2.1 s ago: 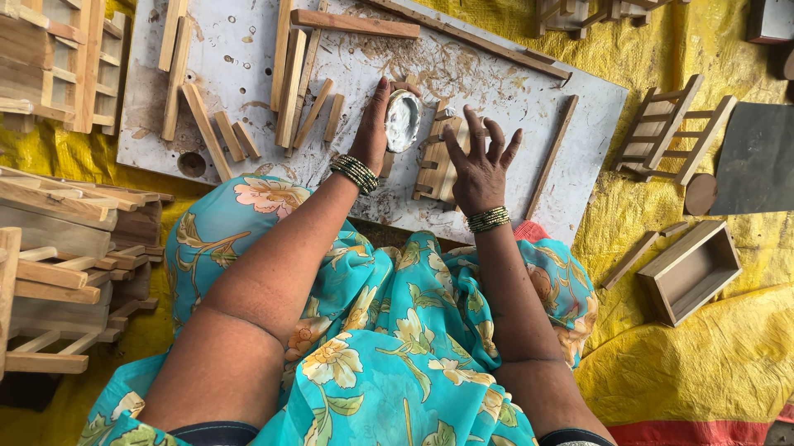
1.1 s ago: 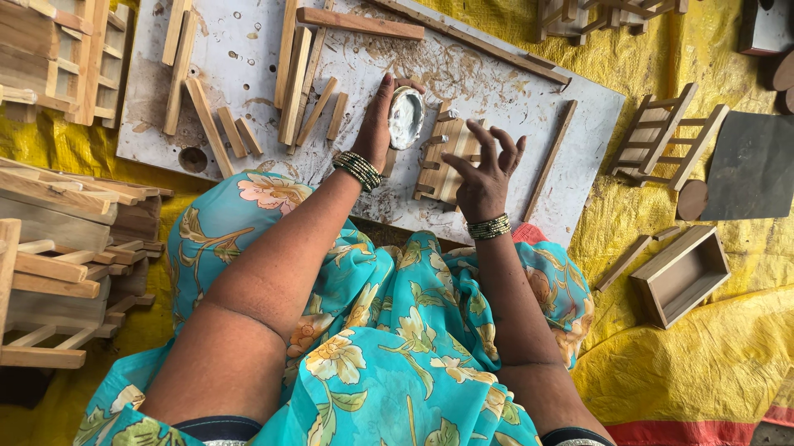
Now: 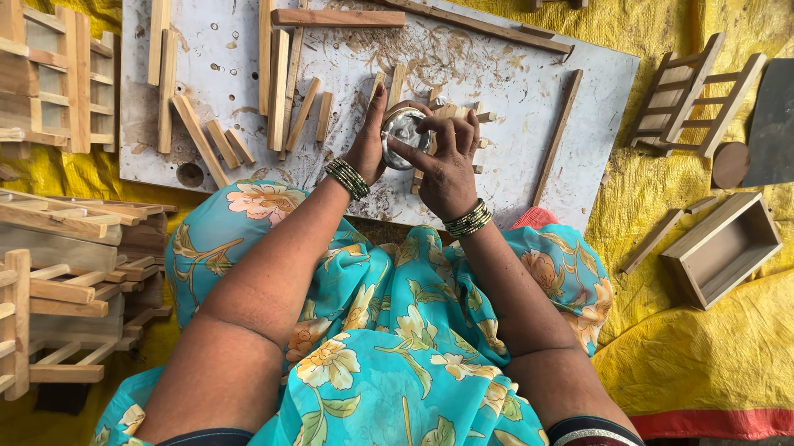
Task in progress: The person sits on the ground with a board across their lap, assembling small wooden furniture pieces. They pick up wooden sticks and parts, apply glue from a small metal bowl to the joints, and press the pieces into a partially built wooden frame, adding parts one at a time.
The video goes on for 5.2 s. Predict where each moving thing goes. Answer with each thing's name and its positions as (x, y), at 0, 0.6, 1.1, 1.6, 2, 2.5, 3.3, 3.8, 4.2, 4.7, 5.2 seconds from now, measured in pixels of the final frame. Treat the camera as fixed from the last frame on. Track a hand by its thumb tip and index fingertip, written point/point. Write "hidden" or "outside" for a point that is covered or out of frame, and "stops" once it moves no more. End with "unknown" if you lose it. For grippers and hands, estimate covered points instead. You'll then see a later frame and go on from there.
small metal glue bowl: (404, 136) (392, 120) (400, 105) (404, 101) (403, 103) (403, 107) (409, 103) (409, 103) (417, 113) (416, 137) (416, 137)
left hand: (375, 87)/(423, 113) (356, 69)/(411, 95) (361, 57)/(416, 77) (364, 54)/(419, 72) (367, 55)/(420, 75) (369, 60)/(420, 79) (377, 56)/(425, 76) (378, 56)/(426, 77) (384, 67)/(434, 86) (387, 85)/(434, 106) (388, 88)/(433, 112)
right hand: (424, 164)/(391, 148) (480, 156)/(455, 139) (476, 176)/(440, 154) (480, 176)/(445, 158) (481, 169)/(457, 155) (473, 159)/(451, 148) (470, 189)/(442, 155) (476, 179)/(442, 164) (484, 176)/(456, 137) (454, 166)/(428, 117) (440, 160)/(407, 133)

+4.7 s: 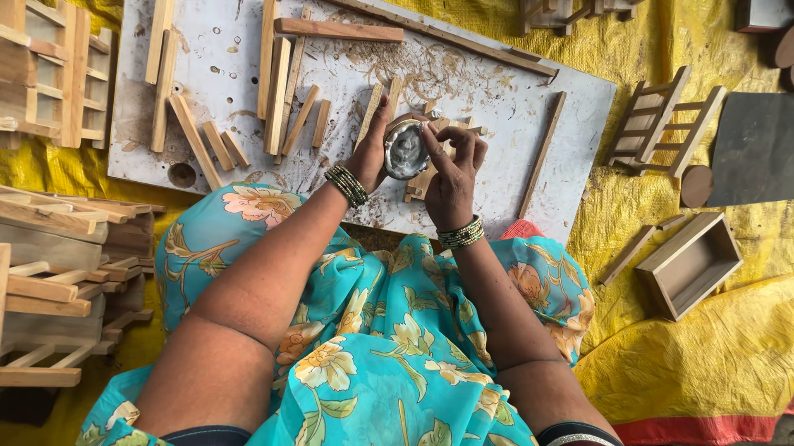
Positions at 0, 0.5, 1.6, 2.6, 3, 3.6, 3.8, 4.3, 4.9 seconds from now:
small metal glue bowl: (407, 149) (406, 149) (399, 139) (402, 140) (396, 119) (416, 108) (418, 109) (414, 109) (410, 109)
left hand: (381, 98)/(425, 120) (381, 101)/(424, 126) (375, 93)/(418, 117) (385, 107)/(418, 121) (373, 82)/(414, 95) (397, 69)/(435, 81) (399, 70)/(437, 85) (396, 69)/(433, 82) (385, 69)/(428, 81)
right hand: (443, 178)/(420, 129) (430, 172)/(399, 144) (439, 164)/(408, 153) (440, 180)/(427, 153) (464, 212)/(431, 190) (462, 202)/(440, 178) (465, 207)/(450, 175) (464, 218)/(441, 191) (465, 206)/(442, 177)

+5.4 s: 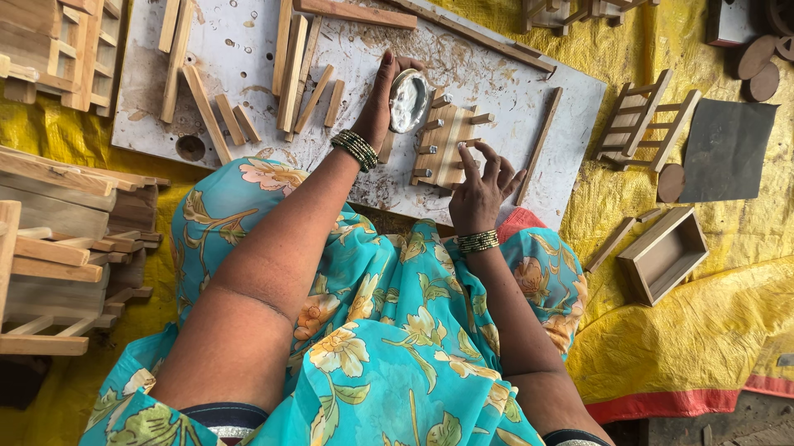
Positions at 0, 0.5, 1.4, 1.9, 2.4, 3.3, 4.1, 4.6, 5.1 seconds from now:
small metal glue bowl: (408, 102) (403, 103) (416, 148) (541, 167) (543, 163) (552, 176) stops
light wooden stick: (376, 101) (376, 101) (376, 101) (376, 101) (376, 101) (352, 112) (354, 107) (346, 109) (346, 101)
left hand: (384, 56)/(421, 68) (376, 59)/(411, 70) (366, 92)/(409, 117) (319, 30)/(313, 33) (363, 111)/(346, 87) (364, 122)/(355, 107) (365, 129)/(352, 98) (355, 129)/(344, 105) (351, 129)/(340, 107)
right hand: (469, 189)/(457, 151) (459, 185)/(444, 156) (398, 179)/(441, 127) (516, 167)/(573, 145) (529, 150)/(578, 131) (522, 184)/(546, 145) (526, 179)/(537, 143) (563, 179)/(571, 149) (667, 287)/(685, 259)

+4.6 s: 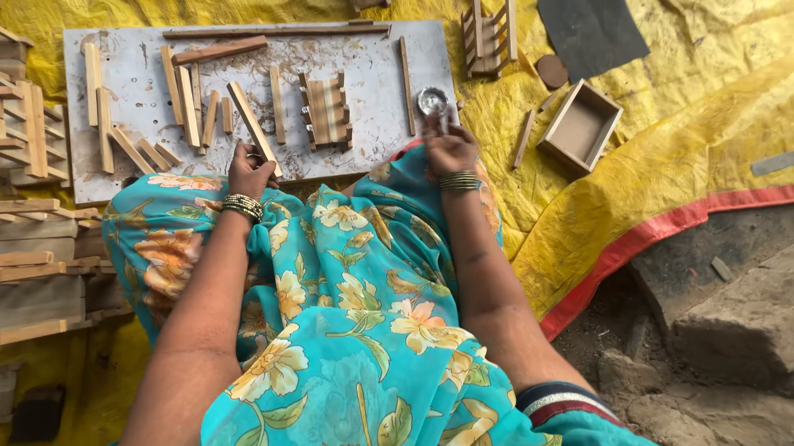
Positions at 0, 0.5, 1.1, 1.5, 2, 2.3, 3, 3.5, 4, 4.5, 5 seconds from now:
light wooden stick: (253, 128) (254, 125) (267, 139) (255, 142) (255, 142) (255, 142) (255, 142) (255, 142) (255, 142) (255, 142) (276, 107)
left hand: (281, 151)/(266, 137) (281, 154)/(266, 141) (284, 149)/(264, 140) (332, 180)/(329, 179) (165, 27)/(173, 47) unknown
right hand: (457, 108)/(451, 84) (579, 143)/(584, 115) (557, 191)/(553, 160) (559, 185)/(554, 156) (582, 169)/(576, 155) (605, 179)/(603, 167) (587, 170)/(585, 148) (412, 100)/(404, 84) (387, 113)/(382, 97) (378, 114)/(374, 98) (380, 107)/(376, 91)

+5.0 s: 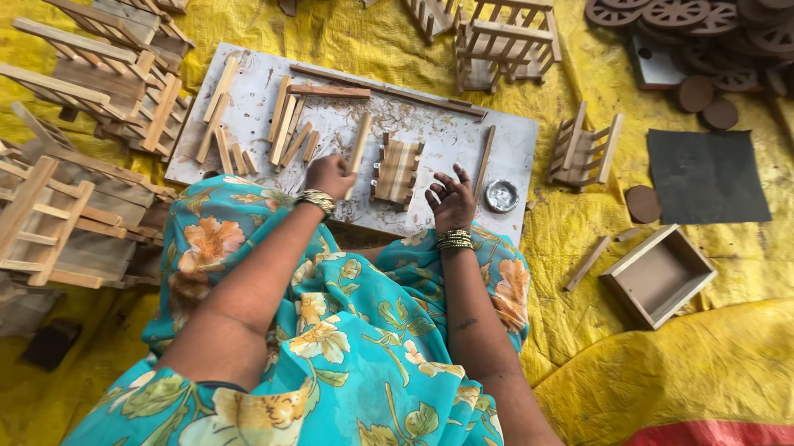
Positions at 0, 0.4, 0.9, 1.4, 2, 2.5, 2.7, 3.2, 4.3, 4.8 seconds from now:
light wooden stick: (356, 151) (375, 144) (375, 149) (374, 150) (375, 152) stops
left hand: (362, 172)/(349, 166) (374, 169)/(360, 163) (377, 171)/(362, 166) (376, 173)/(361, 168) (377, 175)/(363, 169) (379, 174)/(365, 169) stops
right hand: (455, 177)/(457, 161) (447, 181)/(446, 164) (445, 188)/(443, 171) stops

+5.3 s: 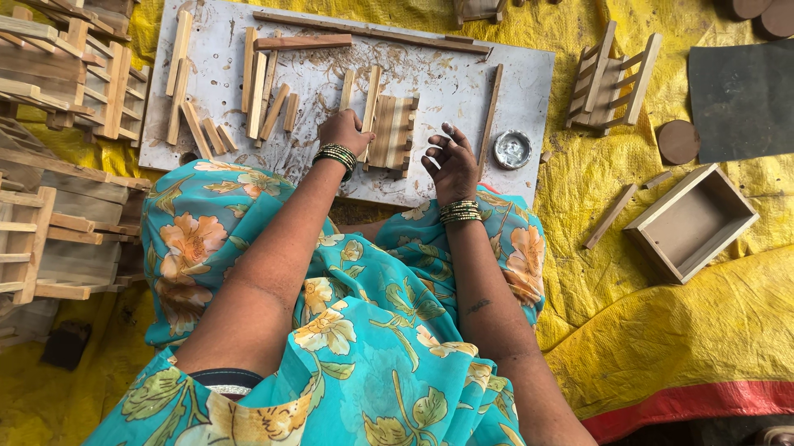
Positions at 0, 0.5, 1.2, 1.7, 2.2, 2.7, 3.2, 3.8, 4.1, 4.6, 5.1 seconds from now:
light wooden stick: (370, 109) (385, 121) (422, 143) (415, 156) (413, 159) (412, 160) (414, 160) (414, 160) (411, 158) (410, 157) (407, 150)
left hand: (380, 133)/(361, 128) (357, 108)/(356, 109) (405, 120)/(407, 100) (410, 135)/(410, 113) (412, 141)/(411, 119) (411, 140)/(410, 116) (413, 141)/(411, 118) (414, 140)/(410, 114) (412, 138)/(413, 111) (410, 138)/(414, 112) (414, 135)/(390, 97)
right hand: (451, 144)/(447, 126) (473, 155)/(471, 135) (446, 136)/(477, 100) (428, 143)/(444, 119) (423, 144)/(440, 119) (422, 145)/(438, 121) (423, 144)/(440, 122) (424, 145)/(440, 122) (422, 145)/(447, 117) (419, 143)/(446, 116) (407, 164)/(447, 128)

